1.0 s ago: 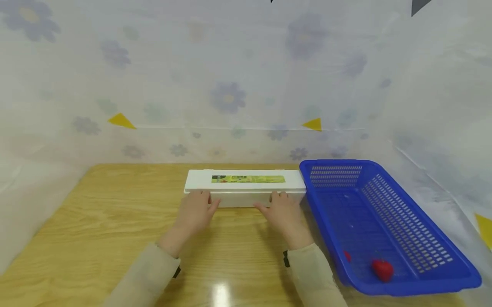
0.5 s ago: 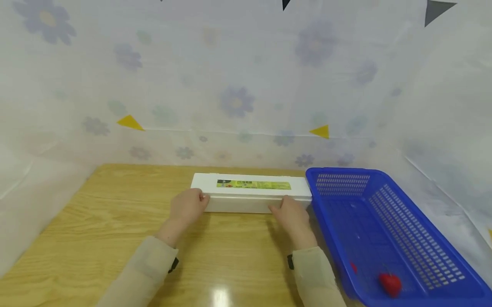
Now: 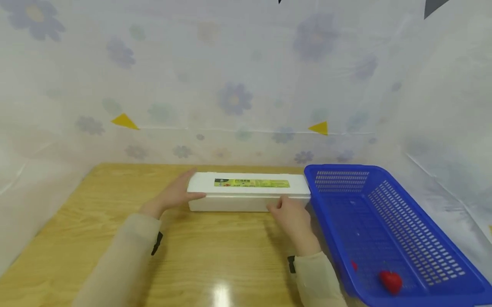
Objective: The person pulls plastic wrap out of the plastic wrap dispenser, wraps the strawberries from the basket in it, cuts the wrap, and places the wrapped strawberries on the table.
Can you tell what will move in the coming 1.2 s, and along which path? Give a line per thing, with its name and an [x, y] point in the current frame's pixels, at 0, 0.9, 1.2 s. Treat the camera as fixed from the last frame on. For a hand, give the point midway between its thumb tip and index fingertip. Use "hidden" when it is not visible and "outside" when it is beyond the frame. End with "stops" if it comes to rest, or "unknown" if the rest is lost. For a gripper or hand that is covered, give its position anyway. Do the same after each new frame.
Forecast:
left hand: [204, 181] [201, 169] [198, 156]

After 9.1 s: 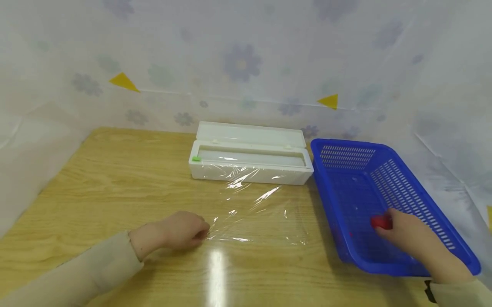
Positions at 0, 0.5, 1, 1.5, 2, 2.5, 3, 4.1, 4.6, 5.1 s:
sheet of clear plastic wrap: [254, 208] [255, 209] [251, 202] [250, 201] [249, 196] [250, 194] [252, 191] [250, 183] stops
red strawberry: [381, 223] [336, 214] [250, 211] [243, 214] [243, 215] [242, 216] [245, 215] [247, 209] [247, 208] [243, 207]
left hand: [201, 239] [202, 240] [201, 240] [202, 239] [205, 231] [206, 207] [213, 200] [243, 204] [244, 203] [241, 206]
right hand: [383, 226] [336, 216] [252, 213] [245, 216] [245, 218] [241, 224] [249, 215] [247, 200] [247, 197] [251, 208]

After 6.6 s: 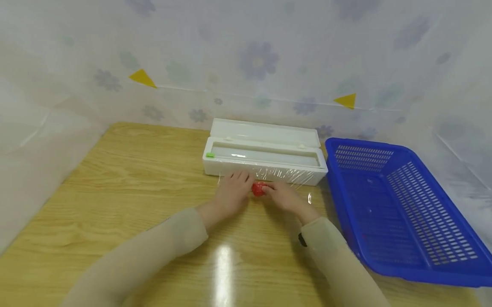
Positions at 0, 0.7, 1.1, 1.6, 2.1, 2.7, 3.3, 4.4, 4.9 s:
sheet of clear plastic wrap: [263, 179] [262, 177] [262, 177] [267, 176] [266, 177] [266, 180] [266, 179] [252, 182] [252, 182]
left hand: [250, 186] [250, 181] [251, 178] [252, 176] [252, 180] [224, 169] [213, 171] stops

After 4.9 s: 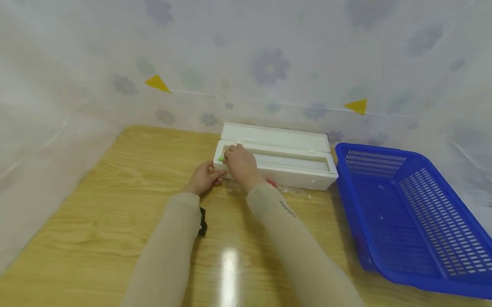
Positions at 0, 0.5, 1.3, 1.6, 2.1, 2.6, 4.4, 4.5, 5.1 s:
sheet of clear plastic wrap: [283, 188] [283, 188] [283, 188] [283, 188] [283, 188] [283, 188] [260, 190] stops
red strawberry: [271, 183] [271, 183] [271, 183] [271, 183] [271, 183] [271, 183] [271, 191] stops
left hand: [226, 171] [225, 171] [225, 172] [224, 173] [225, 173] [225, 174] [224, 186] [224, 185] unknown
right hand: [227, 160] [230, 160] [251, 165] [274, 168] [273, 165] [301, 163] [299, 182] unknown

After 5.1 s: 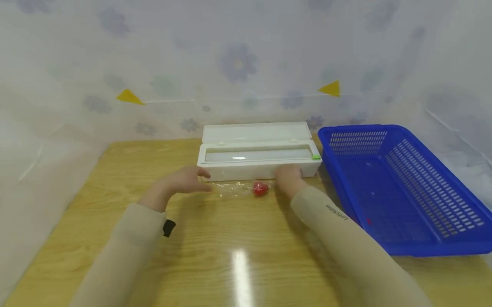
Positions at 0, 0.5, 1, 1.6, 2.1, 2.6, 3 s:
sheet of clear plastic wrap: [250, 188] [254, 184] [255, 185] [263, 189] [262, 192] [262, 190] [257, 182]
red strawberry: [260, 189] [257, 188] [258, 189] [260, 186] [256, 181] [258, 180] [256, 173]
right hand: [285, 181] [267, 176] [271, 191] [266, 195] [260, 190] [261, 189] [264, 194]

